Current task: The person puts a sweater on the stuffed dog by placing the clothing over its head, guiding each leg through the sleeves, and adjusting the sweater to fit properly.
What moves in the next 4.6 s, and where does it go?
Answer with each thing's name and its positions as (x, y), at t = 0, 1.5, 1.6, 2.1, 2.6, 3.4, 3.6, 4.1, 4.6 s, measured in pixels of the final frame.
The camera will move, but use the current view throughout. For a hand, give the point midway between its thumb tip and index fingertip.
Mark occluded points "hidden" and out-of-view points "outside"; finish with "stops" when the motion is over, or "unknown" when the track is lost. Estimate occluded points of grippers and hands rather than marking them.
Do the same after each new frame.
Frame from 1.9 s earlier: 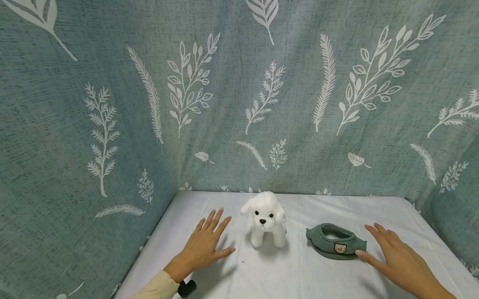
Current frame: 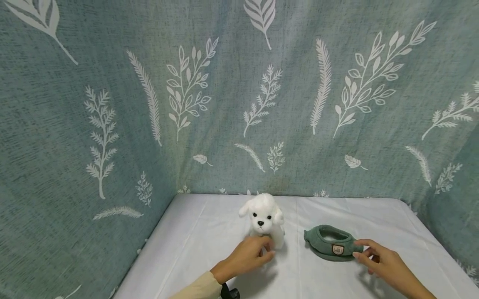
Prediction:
left hand: (269, 251) (313, 238) (314, 238) (318, 238) (320, 241) (321, 241) (320, 240) (318, 235) (319, 230)
right hand: (345, 247) (338, 240) (337, 240) (335, 239) (335, 246) (336, 245) (336, 244) (334, 240) (336, 235)

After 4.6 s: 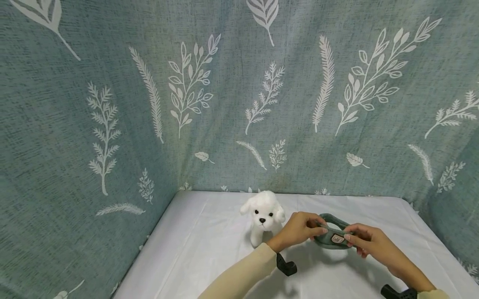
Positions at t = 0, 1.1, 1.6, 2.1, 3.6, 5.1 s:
small green sweater: (333, 233) (326, 211) (315, 204) (300, 196) (263, 200) (264, 214)
left hand: (320, 228) (313, 208) (302, 201) (288, 194) (250, 194) (252, 205)
right hand: (337, 233) (330, 211) (319, 205) (305, 197) (266, 198) (262, 200)

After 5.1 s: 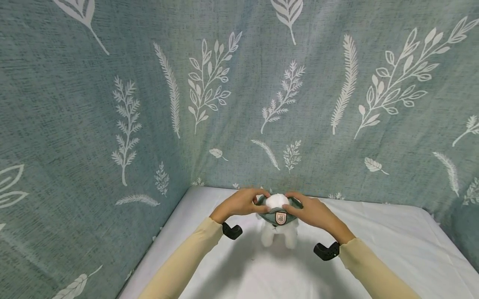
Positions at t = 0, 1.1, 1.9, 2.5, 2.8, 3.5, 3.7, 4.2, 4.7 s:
white stuffed dog: (278, 227) (279, 216) stops
small green sweater: (278, 214) (279, 223) (282, 223) stops
left hand: (265, 204) (260, 207) (265, 209) (267, 210) (269, 210) stops
right hand: (276, 201) (282, 208) (286, 208) (286, 208) (285, 210) stops

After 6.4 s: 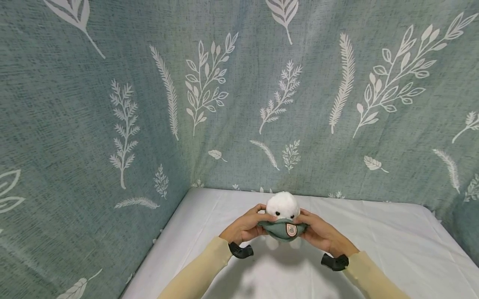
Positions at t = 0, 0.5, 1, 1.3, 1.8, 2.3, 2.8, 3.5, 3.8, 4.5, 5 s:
white stuffed dog: (283, 216) (282, 219) (282, 221) (282, 222) (283, 221) (282, 222) (282, 222) (284, 221) (286, 222) (288, 238) (287, 247)
left hand: (268, 214) (267, 218) (267, 220) (266, 219) (266, 218) (266, 217) (269, 219) (268, 217) (271, 217) (276, 223) (275, 228)
right hand: (285, 212) (286, 216) (285, 218) (285, 219) (287, 221) (285, 220) (283, 220) (285, 221) (286, 218) (289, 226) (288, 232)

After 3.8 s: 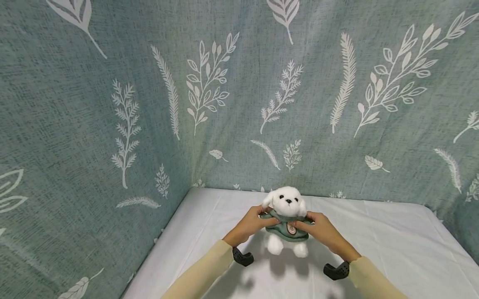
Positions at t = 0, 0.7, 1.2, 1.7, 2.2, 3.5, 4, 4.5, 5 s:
white stuffed dog: (287, 222) (289, 238) (288, 247) (288, 249) (288, 250) (289, 253) (291, 255) (288, 257) (287, 257)
small green sweater: (287, 228) (290, 227) (290, 229) (289, 229) (288, 230) (297, 231) (301, 233) stops
left hand: (272, 217) (277, 223) (276, 228) (275, 230) (271, 231) (296, 248) (294, 246) (292, 242) (287, 238)
right hand: (287, 218) (290, 226) (289, 231) (288, 231) (291, 232) (298, 239) (303, 235) (302, 239) (297, 236)

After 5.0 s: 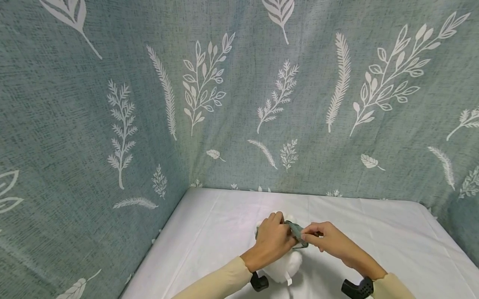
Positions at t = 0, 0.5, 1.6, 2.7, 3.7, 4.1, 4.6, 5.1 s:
right hand: (294, 234) (304, 235) (298, 238) stops

